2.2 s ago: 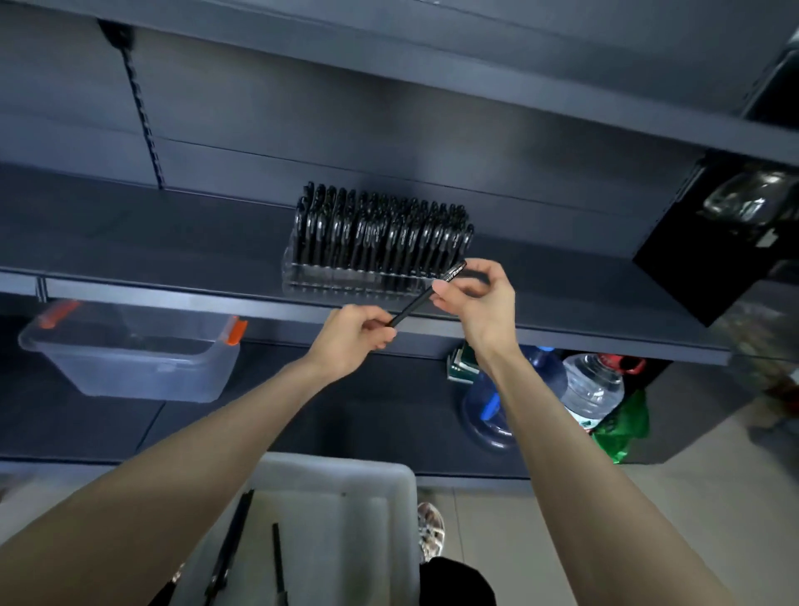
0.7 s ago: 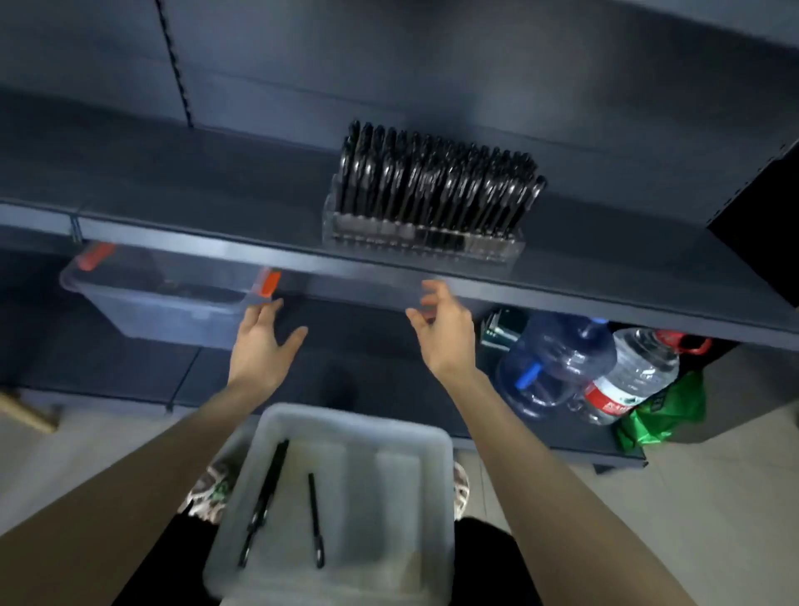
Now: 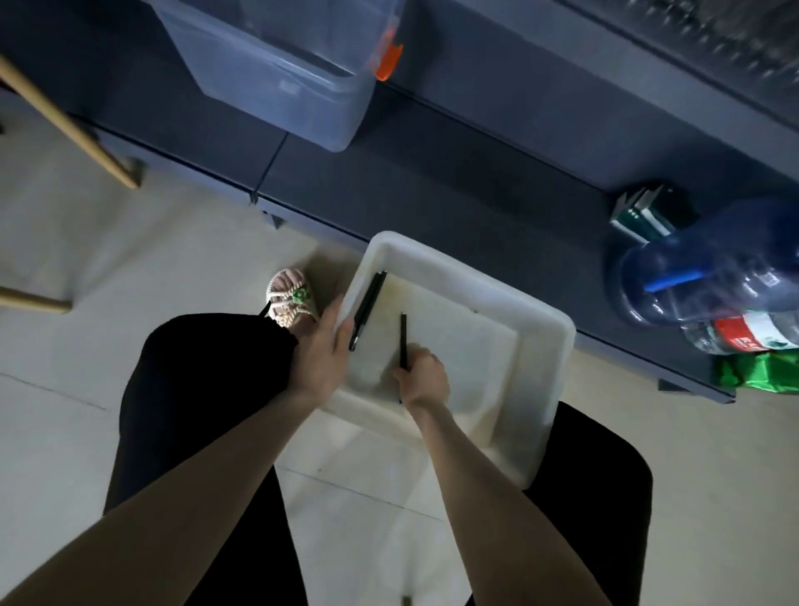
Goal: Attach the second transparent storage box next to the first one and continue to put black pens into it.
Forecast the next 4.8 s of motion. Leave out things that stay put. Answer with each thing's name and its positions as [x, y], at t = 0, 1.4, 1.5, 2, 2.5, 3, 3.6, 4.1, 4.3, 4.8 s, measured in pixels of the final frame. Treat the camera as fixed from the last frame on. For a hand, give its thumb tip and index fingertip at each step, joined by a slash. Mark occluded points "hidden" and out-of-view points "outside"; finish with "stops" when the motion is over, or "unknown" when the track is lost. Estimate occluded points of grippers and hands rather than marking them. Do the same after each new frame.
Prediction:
black pen: [403, 354] outside outside outside outside hidden hidden hidden hidden hidden
black pen: [371, 304] [371, 304] [371, 304] [371, 304] [371, 304] [371, 304] [364, 313] [401, 332] [454, 323] [744, 187]
black pen: [368, 306] [368, 306] [368, 306] [368, 306] [368, 306] [368, 306] [361, 313] [398, 338] [403, 349] [403, 349]
left hand: [351, 315]/[343, 296] [773, 17]/outside outside outside outside [404, 241]/[377, 209] [334, 322]/[343, 330] [345, 313]/[341, 310] [375, 302]/[368, 271] [684, 203]/[691, 209]
right hand: [399, 366]/[401, 358] outside outside outside outside [525, 242]/[541, 219] [350, 327]/[356, 321] [408, 346]/[398, 343] [460, 340]/[460, 332] outside

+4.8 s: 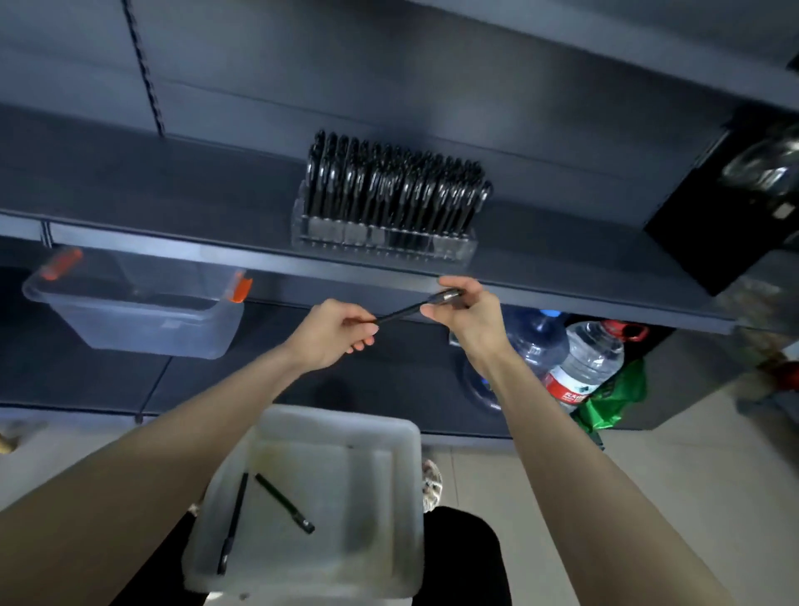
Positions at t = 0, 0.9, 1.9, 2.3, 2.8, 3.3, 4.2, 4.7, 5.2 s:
black pen: [413, 309] [475, 201] [467, 209] hidden hidden hidden hidden hidden hidden
black pen: [285, 504] [285, 504] [285, 504] [285, 504] [287, 495] [314, 405] [489, 194] [477, 205] [479, 200]
left hand: [372, 326]/[378, 328] [341, 234]/[288, 200] [328, 237]/[284, 204] [252, 402]/[223, 381] [223, 480]/[216, 470] [282, 424]/[287, 405] [342, 225]/[291, 192] [331, 227]/[292, 199] [313, 267]/[274, 234]
right hand: [422, 313]/[435, 286] [488, 180]/[504, 158] [461, 215]/[477, 174] [328, 378]/[336, 362] [307, 502]/[312, 490] [328, 407]/[329, 397] [502, 184]/[511, 161] [482, 207]/[484, 184] [454, 238]/[471, 204]

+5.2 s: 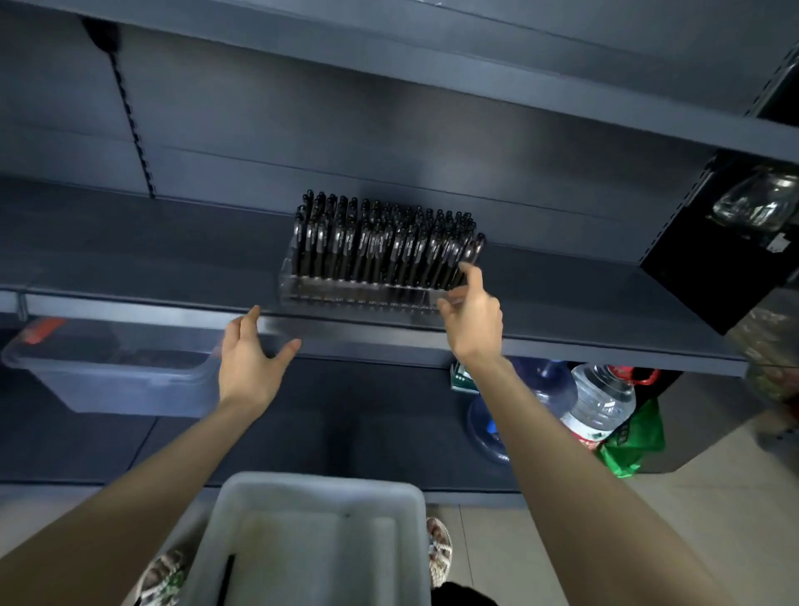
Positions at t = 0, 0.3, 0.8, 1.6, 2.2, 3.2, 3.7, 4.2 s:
black pen: [226, 581] [226, 581] outside [290, 490] [455, 315] [469, 264] stops
left hand: [297, 337]/[256, 303] [219, 483]/[190, 461] [185, 583]/[193, 600] [261, 497]/[269, 484] [390, 345]/[376, 316] [322, 300]/[272, 267] [320, 304]/[271, 267] [320, 307]/[270, 266]
right hand: [445, 299]/[460, 264] [321, 457]/[331, 435] [213, 605]/[222, 596] [307, 492]/[312, 470] [472, 298]/[483, 272] [478, 268]/[486, 238] [443, 309]/[459, 296] [444, 315]/[462, 298]

